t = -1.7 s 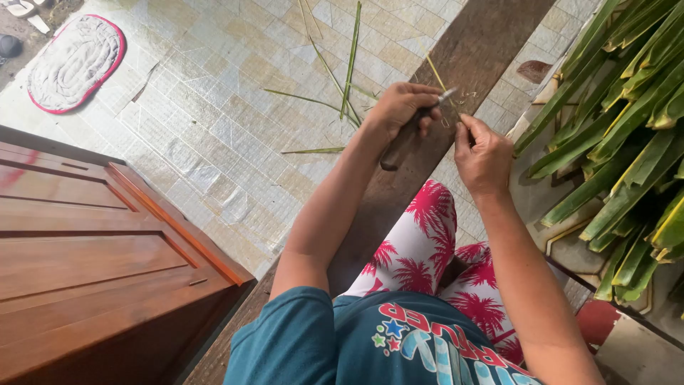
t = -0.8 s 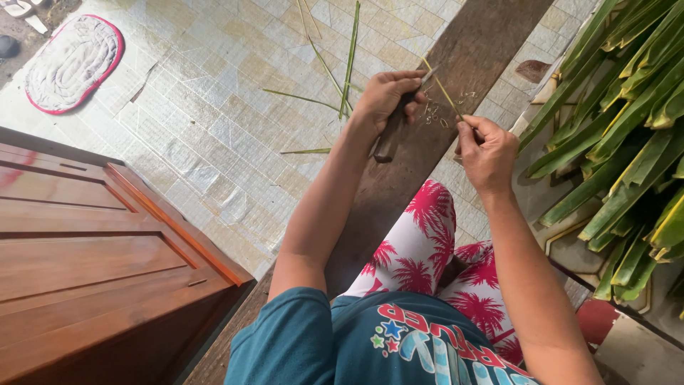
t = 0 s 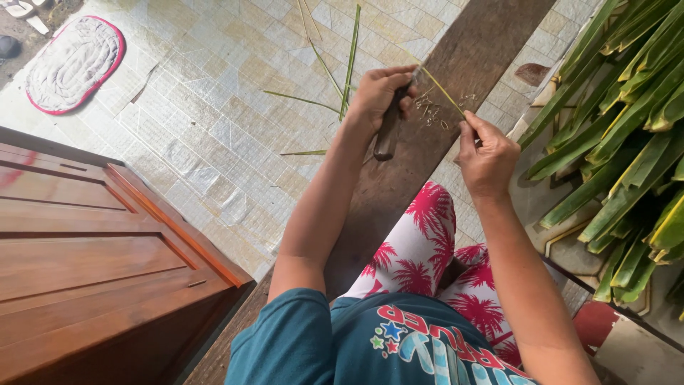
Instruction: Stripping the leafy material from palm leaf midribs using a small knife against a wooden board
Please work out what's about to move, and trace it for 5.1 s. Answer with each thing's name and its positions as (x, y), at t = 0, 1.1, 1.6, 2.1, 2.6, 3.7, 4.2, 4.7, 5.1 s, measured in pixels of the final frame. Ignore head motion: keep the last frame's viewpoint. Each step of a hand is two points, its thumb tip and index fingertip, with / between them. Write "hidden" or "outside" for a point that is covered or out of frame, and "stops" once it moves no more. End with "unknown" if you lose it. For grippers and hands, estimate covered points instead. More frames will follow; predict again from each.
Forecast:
small knife with dark wooden handle: (395, 110) (421, 132) (427, 124) (432, 126) (420, 121) (416, 127) (414, 132) (406, 135) (398, 132)
thin yellow palm midrib: (454, 104) (456, 102) (493, 49) (476, 46) (535, 46) (493, 180) (489, 194) stops
left hand: (407, 73)/(417, 66) (440, 103)/(445, 99) (458, 96)/(451, 94) (460, 104)/(456, 107) (450, 96)/(449, 107) (436, 95)/(442, 87) (434, 105)/(441, 92) (428, 110)/(436, 99) (421, 109)/(429, 101)
right hand: (466, 126)/(470, 114) (471, 120)/(470, 111) (478, 115)/(481, 116) (453, 128)/(461, 127) (495, 84)/(488, 75) (466, 112)/(467, 110) (457, 117)/(458, 117) (453, 120)/(451, 121) (449, 124)/(446, 125)

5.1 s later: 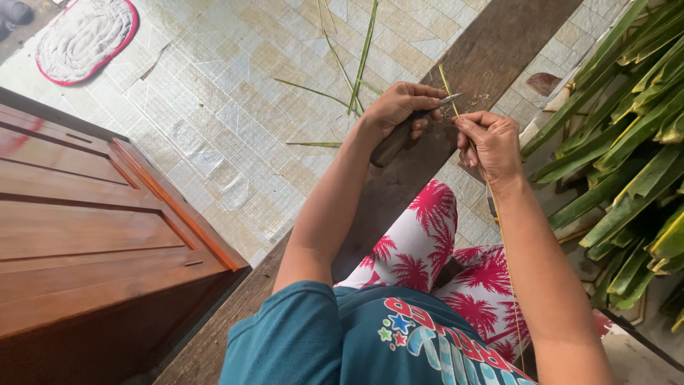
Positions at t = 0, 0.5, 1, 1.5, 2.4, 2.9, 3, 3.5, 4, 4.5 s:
small knife with dark wooden handle: (409, 124) (388, 106) (416, 129) (400, 113) (375, 90) (420, 126) (418, 125) (383, 89) (417, 126) (389, 107)
left hand: (435, 102)/(443, 95) (406, 68)/(414, 53) (443, 107)/(453, 98) (423, 84)/(429, 78) (389, 56)/(397, 47) (447, 103)/(458, 98) (447, 101)/(457, 97) (391, 53)/(401, 43) (442, 101)/(448, 95) (411, 73)/(416, 65)
right hand: (461, 119)/(458, 120) (454, 129)/(452, 132) (467, 116)/(468, 114) (460, 120)/(459, 120) (456, 125)/(454, 128) (468, 116)/(467, 118) (468, 117)/(466, 120) (455, 125)/(455, 129) (468, 119)/(466, 121) (464, 123)/(462, 125)

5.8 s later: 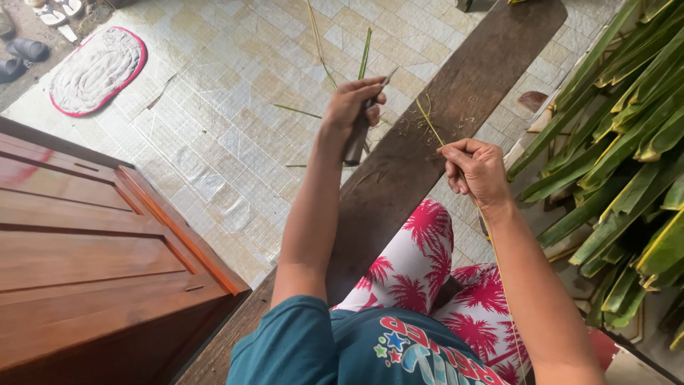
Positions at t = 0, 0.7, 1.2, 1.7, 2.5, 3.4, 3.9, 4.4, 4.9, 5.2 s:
small knife with dark wooden handle: (364, 115) (399, 144) (396, 141) (403, 148) (416, 151) (383, 123) (411, 150) stops
thin yellow palm midrib: (485, 224) (484, 221) (482, 219) (482, 221) (481, 220) (484, 223) (471, 214) (470, 212) (470, 215) (477, 217)
left hand: (377, 85)/(381, 77) (423, 121)/(427, 115) (420, 115)/(427, 104) (429, 123)/(432, 121) (436, 129)/(433, 91) (394, 91)/(396, 81) (436, 118)/(431, 133) (435, 119)/(436, 128) (433, 116)/(435, 127) (427, 108)/(433, 121)
right hand: (446, 148)/(444, 149) (449, 144)/(447, 146) (454, 141)/(452, 142) (449, 144)/(449, 143) (455, 139)/(452, 142) (450, 146)/(446, 146) (449, 156)/(451, 146) (494, 178)/(469, 189) (531, 227)/(490, 207) (470, 119)/(472, 137)

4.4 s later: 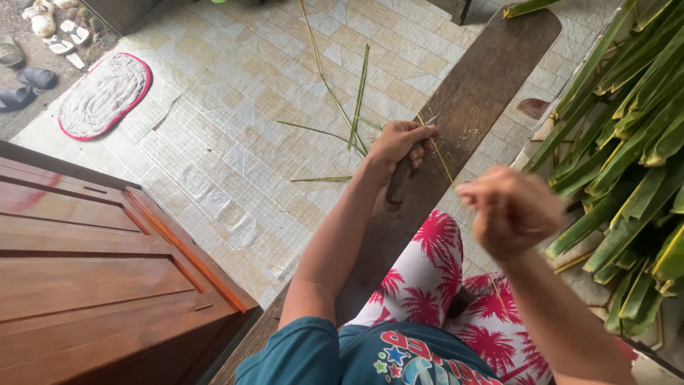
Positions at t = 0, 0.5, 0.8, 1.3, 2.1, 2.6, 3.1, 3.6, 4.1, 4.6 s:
small knife with dark wooden handle: (407, 160) (406, 156) (405, 156) (405, 155) (388, 148) (364, 135) (398, 158) (399, 155) (394, 153) (374, 138)
thin yellow palm midrib: (470, 219) (470, 223) (477, 224) (480, 222) (485, 229) stops
left hand: (431, 128)/(432, 138) (429, 126)/(431, 136) (423, 118)/(430, 130) (417, 116)/(422, 120) (405, 119)/(406, 116) (372, 104)/(373, 96) (419, 131)/(423, 126) (422, 130)/(428, 118) (415, 129)/(419, 125) (390, 109)/(393, 101)
right hand: (487, 188)/(464, 199) (521, 239)/(484, 218) (461, 130)/(465, 148) (444, 160)/(439, 161) (442, 163)/(438, 163) (447, 162)/(441, 162) (448, 159)/(441, 163) (451, 156)/(446, 156) (444, 161)/(440, 162) (446, 160)/(442, 159)

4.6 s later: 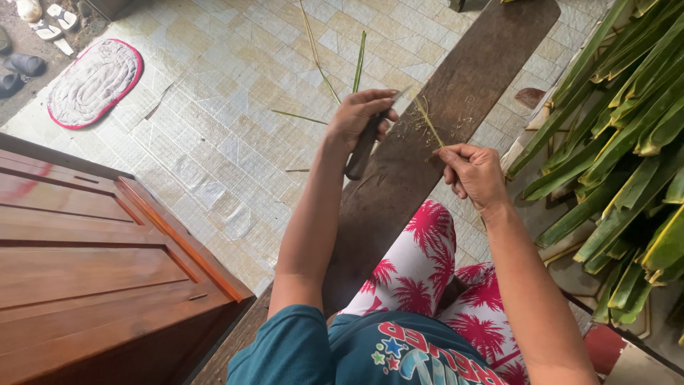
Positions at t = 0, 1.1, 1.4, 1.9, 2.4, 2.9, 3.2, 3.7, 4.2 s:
small knife with dark wooden handle: (372, 129) (399, 150) (392, 146) (366, 120) (393, 138) (394, 142) (377, 128) (333, 116) (309, 131)
thin yellow palm midrib: (482, 220) (485, 220) (485, 221) (486, 218) (485, 217) (489, 218) (490, 216) (420, 138) hidden
left hand: (388, 99)/(392, 92) (425, 123)/(429, 115) (416, 119)/(420, 114) (374, 83)/(377, 84) (417, 84)/(414, 94) (427, 127)/(436, 122) (426, 122)/(428, 118) (361, 101)/(360, 95) (321, 118)/(321, 118)
right hand: (445, 151)/(440, 151) (454, 144)/(446, 146) (447, 149)/(441, 153) (447, 147)/(441, 150) (445, 151)/(439, 153) (449, 147)/(443, 149) (450, 155)/(441, 156) (591, 305)/(579, 277) outside

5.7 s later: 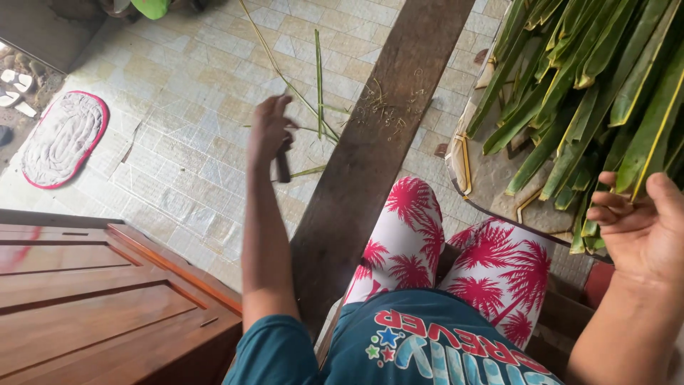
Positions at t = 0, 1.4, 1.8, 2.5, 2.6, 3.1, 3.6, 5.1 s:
small knife with dark wooden handle: (280, 142) (352, 94) (374, 128) (370, 136) (370, 137) (370, 141) (375, 141) (360, 132)
long green palm leaflet: (658, 112) (403, 52) (379, 42) (385, 44) (383, 44) (374, 38) (366, 35) (318, 45)
left hand: (285, 100)/(293, 96) (358, 62)/(369, 59) (385, 105)/(393, 96) (385, 118)/(402, 101) (386, 119)/(403, 101) (385, 120)/(401, 104) (390, 119)/(401, 105) (372, 105)/(374, 104)
right hand: (662, 177)/(635, 171) (422, 148)/(416, 143) (416, 101)/(420, 120) (414, 108)/(416, 119) (413, 108)/(414, 120) (414, 113)/(416, 123) (410, 113)/(416, 121) (400, 127)/(400, 127)

